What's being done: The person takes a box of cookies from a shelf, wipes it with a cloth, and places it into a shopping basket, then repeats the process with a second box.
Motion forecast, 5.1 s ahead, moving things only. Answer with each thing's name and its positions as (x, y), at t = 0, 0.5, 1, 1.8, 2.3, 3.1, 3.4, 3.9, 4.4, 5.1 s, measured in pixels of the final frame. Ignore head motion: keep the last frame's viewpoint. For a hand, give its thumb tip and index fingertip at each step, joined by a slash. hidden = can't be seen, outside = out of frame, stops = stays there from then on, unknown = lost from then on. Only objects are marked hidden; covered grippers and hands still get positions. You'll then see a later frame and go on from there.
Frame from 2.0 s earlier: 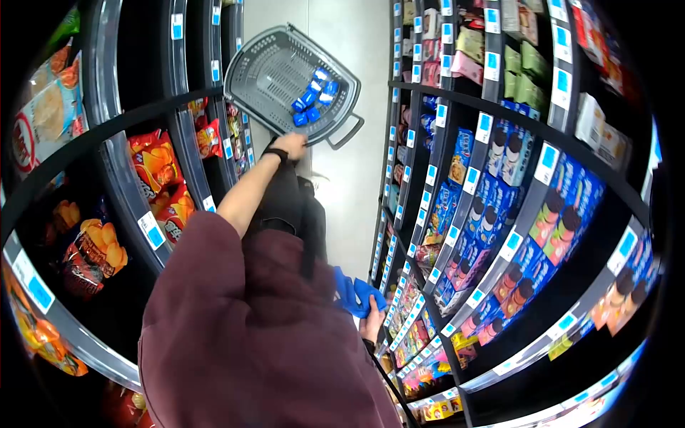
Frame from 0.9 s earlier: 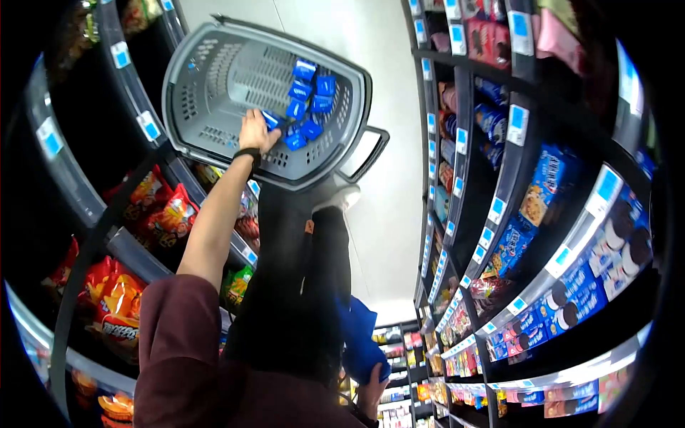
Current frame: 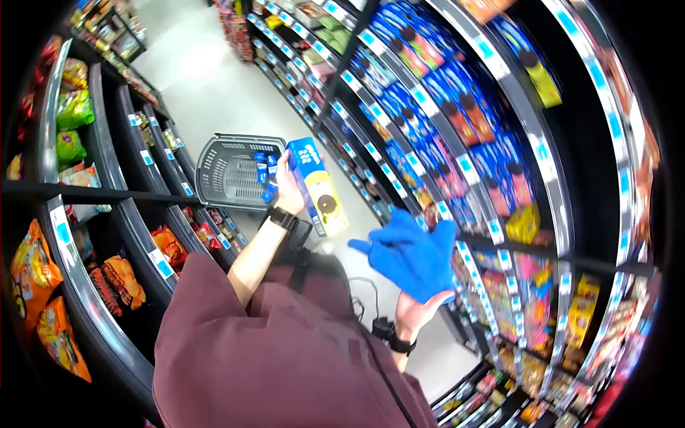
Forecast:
blue cleaning cloth: (412, 255) (374, 217) (351, 182) (366, 217) (396, 205) (394, 146) (367, 157) (432, 117) (337, 169) (413, 153)
blue and yellow Oreo box: (317, 187) (345, 267) (378, 125) (347, 206) (412, 177) (388, 102) (389, 98) (355, 137) (336, 105) (346, 161)
left hand: (286, 150)/(314, 151) (368, 209)/(382, 203) (380, 86)/(394, 83) (376, 162)/(381, 175) (390, 188)/(400, 157) (382, 106)/(387, 91) (378, 97)/(386, 77) (336, 132)/(358, 135) (318, 98)/(338, 109) (342, 160)/(361, 132)
right hand: (448, 295)/(435, 261) (356, 243)/(367, 218) (331, 202)/(356, 171) (363, 196)/(367, 189) (404, 190)/(412, 181) (386, 140)/(393, 124) (355, 149)/(382, 135) (388, 106)/(413, 99) (342, 172)/(350, 152) (396, 147)/(399, 132)

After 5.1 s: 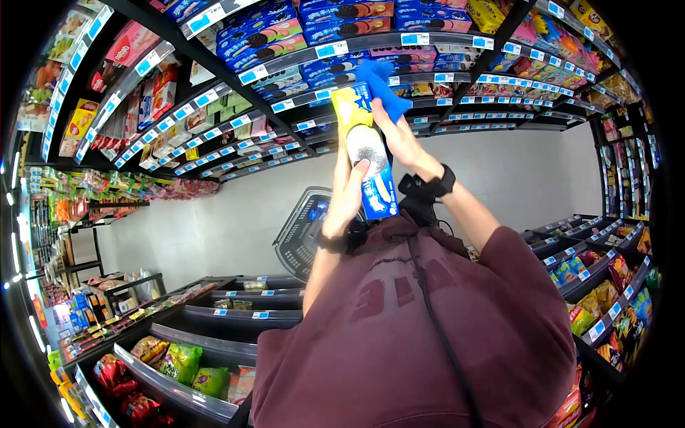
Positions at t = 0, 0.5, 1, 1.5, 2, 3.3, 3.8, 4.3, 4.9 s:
blue cleaning cloth: (384, 91) (361, 184) (371, 172) (382, 126) (389, 153) (430, 164) (461, 137) (472, 123) (473, 118)
blue and yellow Oreo box: (364, 152) (286, 153) (291, 151) (354, 151) (373, 161) (377, 56) outside outside outside
left hand: (362, 157)/(342, 126) (271, 160)/(281, 140) (315, 149)/(297, 138) (355, 160)/(341, 136) (374, 168)/(364, 138) (350, 70)/(381, 20) outside outside outside
right hand: (373, 105)/(358, 92) (362, 191)/(349, 172) (376, 156)/(359, 158) (379, 166)/(371, 146) (392, 124)/(383, 113) (445, 152)/(434, 150) (480, 119)/(468, 115) (483, 108)/(473, 106) (484, 102)/(473, 102)

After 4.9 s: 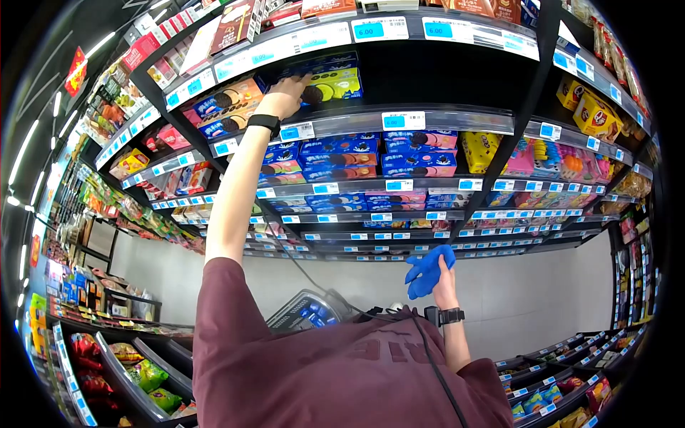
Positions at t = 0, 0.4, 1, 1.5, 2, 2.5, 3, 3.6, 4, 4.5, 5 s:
blue cleaning cloth: (429, 270) (429, 270) (435, 273) (404, 298) (417, 314) (418, 320) (400, 314) (307, 289) (238, 308) (246, 313) (253, 286)
blue and yellow Oreo box: hidden hidden hidden (316, 322) (316, 322) (317, 325) (280, 331) (296, 301) (288, 321) (217, 312) (242, 293)
left hand: (298, 100)/(310, 73) (298, 97)/(308, 72) (296, 240)/(298, 236) (345, 357)/(346, 355) (314, 329)/(310, 331) (323, 325)/(315, 328) (268, 342)/(268, 339) (274, 308)/(286, 288) (256, 308)/(258, 292) (192, 307)/(199, 294) (217, 285)/(229, 272)
right hand: (443, 255)/(434, 254) (445, 254)/(435, 253) (452, 256)/(441, 255) (416, 272)/(415, 277) (419, 319)/(431, 309) (413, 327)/(430, 323) (406, 307)/(415, 310) (333, 316)/(324, 303) (251, 324)/(237, 286) (254, 331)/(239, 301) (247, 308)/(248, 282)

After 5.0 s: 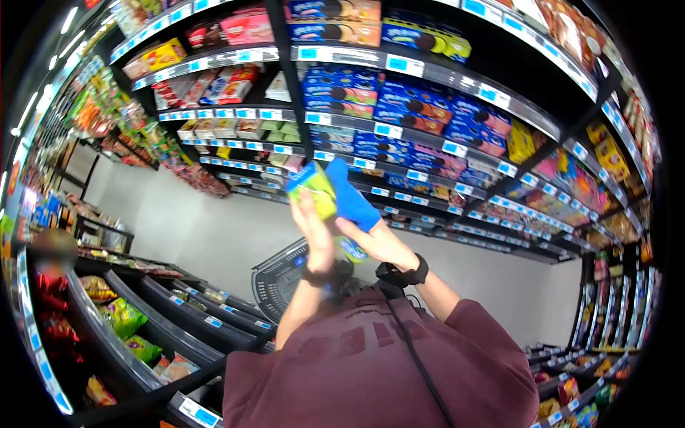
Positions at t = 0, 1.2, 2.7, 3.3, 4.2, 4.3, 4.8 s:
blue cleaning cloth: (352, 198) (378, 195) (386, 231) (370, 250) (364, 234) (361, 236) (351, 197)
blue and yellow Oreo box: (323, 209) (357, 223) (373, 220) (349, 216) (333, 213) stops
left hand: (299, 190)/(308, 180) (348, 215)/(347, 189) (374, 255)/(363, 213) (354, 245)/(340, 211) (324, 219)/(314, 201) (328, 220)/(315, 200) (333, 227)/(316, 198)
right hand: (339, 225)/(340, 194) (368, 205)/(362, 198) (399, 199)/(372, 197) (373, 208)/(359, 214) (367, 225)/(359, 215) (360, 231)/(354, 218) (344, 208)/(335, 197)

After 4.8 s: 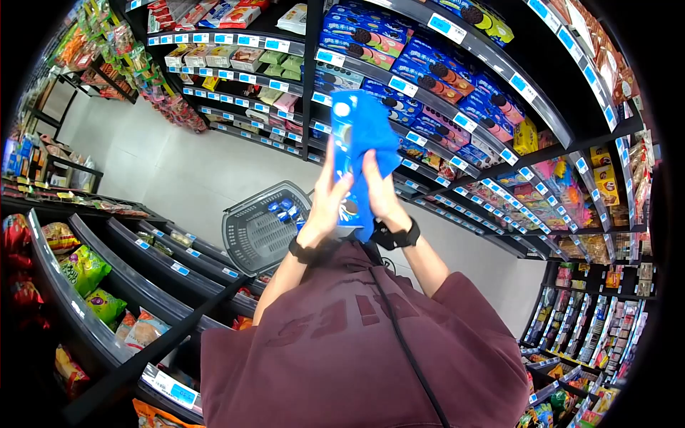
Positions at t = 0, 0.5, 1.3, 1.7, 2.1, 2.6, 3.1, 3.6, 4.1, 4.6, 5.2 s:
blue cleaning cloth: (375, 144) (354, 173) (383, 187) (387, 194) (393, 205) (446, 202) (511, 178) (499, 183) (488, 194) (487, 196) (487, 212)
blue and yellow Oreo box: (347, 158) (348, 137) (358, 139) (355, 151) (339, 148) (414, 149) (461, 157) (499, 85) (475, 18) (465, 19) (477, 22)
left hand: (348, 174)/(330, 139) (337, 169)/(332, 131) (373, 168)/(329, 119) (364, 168)/(335, 126) (363, 160)/(346, 127) (421, 156)/(402, 113) (458, 161)/(477, 136) (496, 57)/(526, 55) (470, 13)/(492, 4) (466, 14)/(482, 4) (483, 28)/(495, 14)
right hand: (368, 155)/(353, 140) (345, 192)/(371, 135) (377, 188)/(372, 165) (387, 178)/(379, 164) (378, 202)/(387, 174) (463, 177)/(468, 162) (495, 179)/(501, 159) (500, 166)/(499, 166) (492, 175)/(487, 175) (494, 177)/(487, 178) (498, 194)/(491, 192)

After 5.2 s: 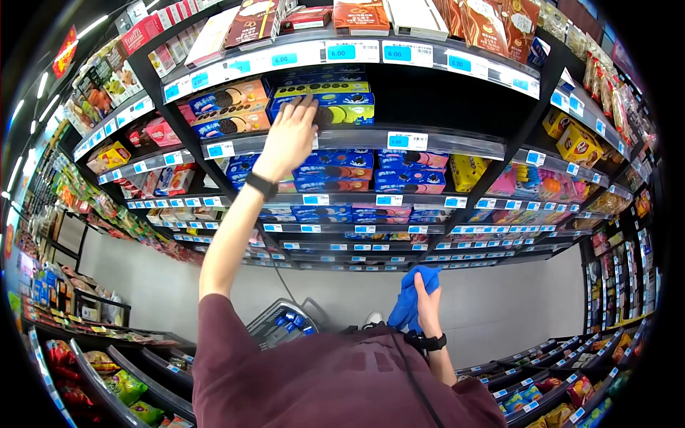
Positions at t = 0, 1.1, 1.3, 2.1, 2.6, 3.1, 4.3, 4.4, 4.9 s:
blue cleaning cloth: (413, 296) (350, 298) (334, 310) (368, 330) (370, 333) (367, 312) (373, 254) (356, 245) (386, 280)
blue and yellow Oreo box: hidden (288, 327) (288, 327) (288, 327) (290, 333) (265, 331) (370, 291) (379, 294) (353, 274)
left hand: (313, 127)/(315, 102) (309, 345)/(309, 344) (307, 350)/(307, 349) (289, 330)/(289, 338) (292, 335)/(291, 342) (258, 340)/(253, 339) (361, 267)/(329, 260) (365, 268)/(332, 261) (335, 245)/(309, 230)
right hand: (419, 273)/(414, 273) (360, 274)/(366, 274) (340, 288)/(351, 287) (372, 320)/(386, 322) (374, 323)/(388, 327) (381, 290)/(381, 290) (378, 267)/(363, 265) (371, 255)/(356, 255) (374, 273)/(358, 273)

